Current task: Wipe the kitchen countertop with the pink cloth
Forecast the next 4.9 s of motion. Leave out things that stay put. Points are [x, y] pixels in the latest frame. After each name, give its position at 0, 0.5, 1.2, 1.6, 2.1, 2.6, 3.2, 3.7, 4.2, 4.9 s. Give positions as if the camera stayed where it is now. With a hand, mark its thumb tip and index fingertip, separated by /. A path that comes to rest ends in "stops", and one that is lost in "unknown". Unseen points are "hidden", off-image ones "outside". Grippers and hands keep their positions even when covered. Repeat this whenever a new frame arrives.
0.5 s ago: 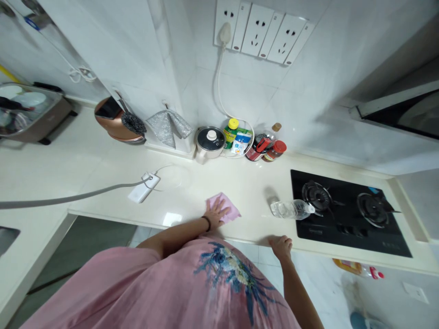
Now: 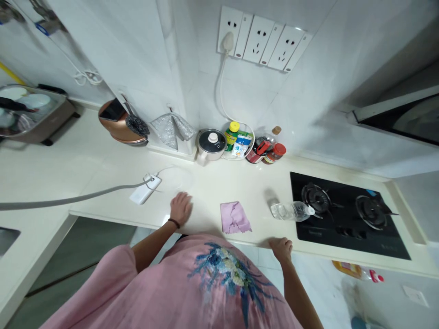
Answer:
pink cloth: [235, 218] [235, 218] [249, 213] [237, 193] [198, 211] [256, 231] [272, 229] [275, 235] [275, 235] [261, 240]
clear plastic water bottle: [292, 211] [292, 211] [292, 211] [292, 211] [292, 211] [292, 211] [292, 211] [287, 205] [261, 196] [230, 185]
left hand: [189, 204]/[191, 198] [175, 207]/[176, 200] [172, 210]/[173, 203] [171, 211]/[171, 202] [171, 211]/[170, 202] [171, 210]/[170, 201] [175, 208]/[170, 200] stops
right hand: [269, 236]/[276, 233] [263, 227]/[269, 221] [242, 209]/[248, 200] [232, 187]/[239, 182] [188, 221]/[186, 207] [248, 227]/[253, 217] [271, 223]/[283, 222] [275, 202]/[290, 205] unknown

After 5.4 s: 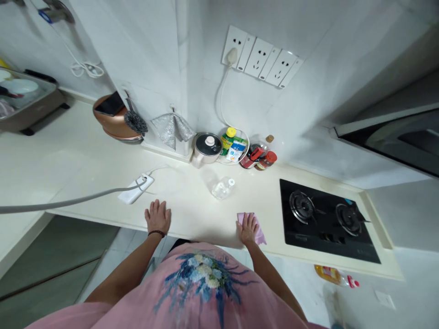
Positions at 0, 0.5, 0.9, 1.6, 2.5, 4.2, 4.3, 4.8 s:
pink cloth: [250, 228] [253, 188] [256, 176] [258, 196] [260, 224] [260, 224] [260, 224] [249, 205]
clear plastic water bottle: [222, 188] [222, 188] [222, 188] [222, 188] [223, 187] [229, 176] stops
right hand: [240, 222]/[246, 214] [244, 190]/[246, 182] [246, 178]/[248, 171] [247, 196]/[249, 188] [216, 194]/[229, 183] [226, 185]/[238, 177] [240, 203]/[249, 196] [242, 207]/[246, 199]

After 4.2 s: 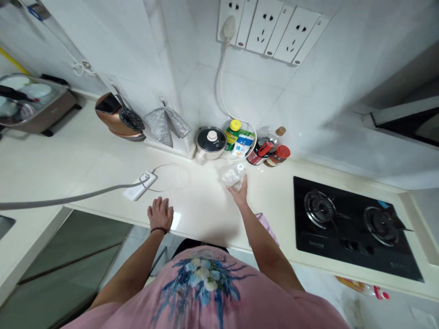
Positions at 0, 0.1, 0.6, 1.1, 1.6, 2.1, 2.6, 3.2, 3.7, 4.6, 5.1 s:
pink cloth: [266, 228] [266, 228] [255, 206] [260, 189] [265, 174] [278, 176] [284, 175] [286, 211] [284, 250] [263, 192] [264, 173]
right hand: [229, 185]/[244, 175] [245, 203]/[255, 196] [248, 207]/[253, 198] unknown

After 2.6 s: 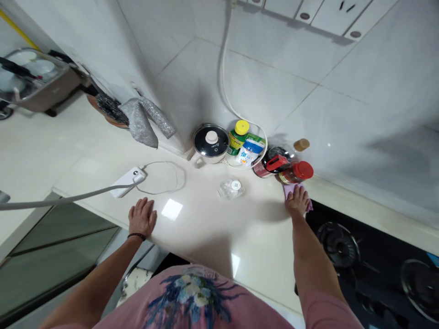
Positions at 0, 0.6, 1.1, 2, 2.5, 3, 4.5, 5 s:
pink cloth: [297, 197] [290, 247] [276, 298] [263, 217] [269, 193] [268, 199] [243, 226] [254, 195]
right hand: [291, 194]/[298, 187] [283, 238]/[292, 230] [271, 278]/[283, 270] [256, 212]/[263, 203] [264, 190]/[271, 182] [263, 195]/[270, 187] [239, 223]/[244, 211] [248, 193]/[253, 183]

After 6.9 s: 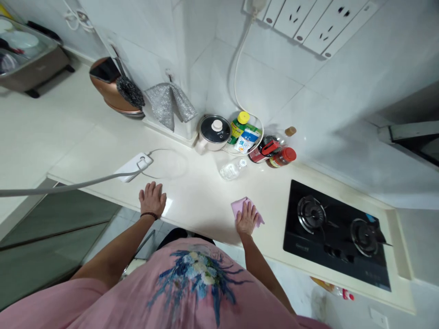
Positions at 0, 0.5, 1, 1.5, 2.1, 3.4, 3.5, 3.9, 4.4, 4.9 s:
pink cloth: [247, 212] [261, 192] [261, 205] [262, 239] [277, 198] [279, 213] [278, 221] [269, 242] [244, 236] [246, 215]
right hand: [240, 213]/[245, 203] [255, 191]/[260, 183] [255, 204]/[261, 196] [255, 237]/[263, 228] [271, 196]/[277, 190] [273, 211]/[281, 206] [272, 218]/[280, 213] [265, 236]/[274, 233] [238, 234]/[246, 225] [237, 215]/[243, 206]

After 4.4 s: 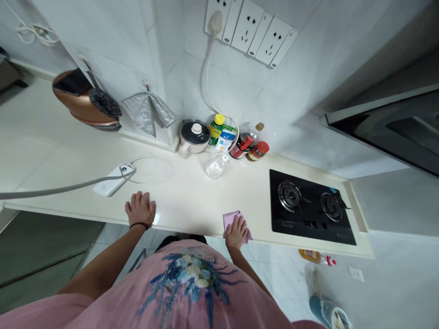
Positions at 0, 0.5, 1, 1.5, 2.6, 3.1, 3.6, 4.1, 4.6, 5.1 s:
pink cloth: [237, 226] [235, 207] [233, 178] [235, 169] [218, 218] [211, 204] [215, 216] stops
clear plastic water bottle: [217, 166] [217, 166] [217, 166] [217, 166] [217, 166] [217, 166] [217, 166] [217, 166] [218, 187] [222, 186]
right hand: [231, 226]/[237, 217] [228, 209]/[232, 200] [226, 179]/[229, 172] [226, 171]/[228, 162] [210, 224]/[211, 213] [204, 209]/[204, 198] [206, 224]/[206, 213] [211, 170]/[227, 162] [223, 186]/[218, 187] unknown

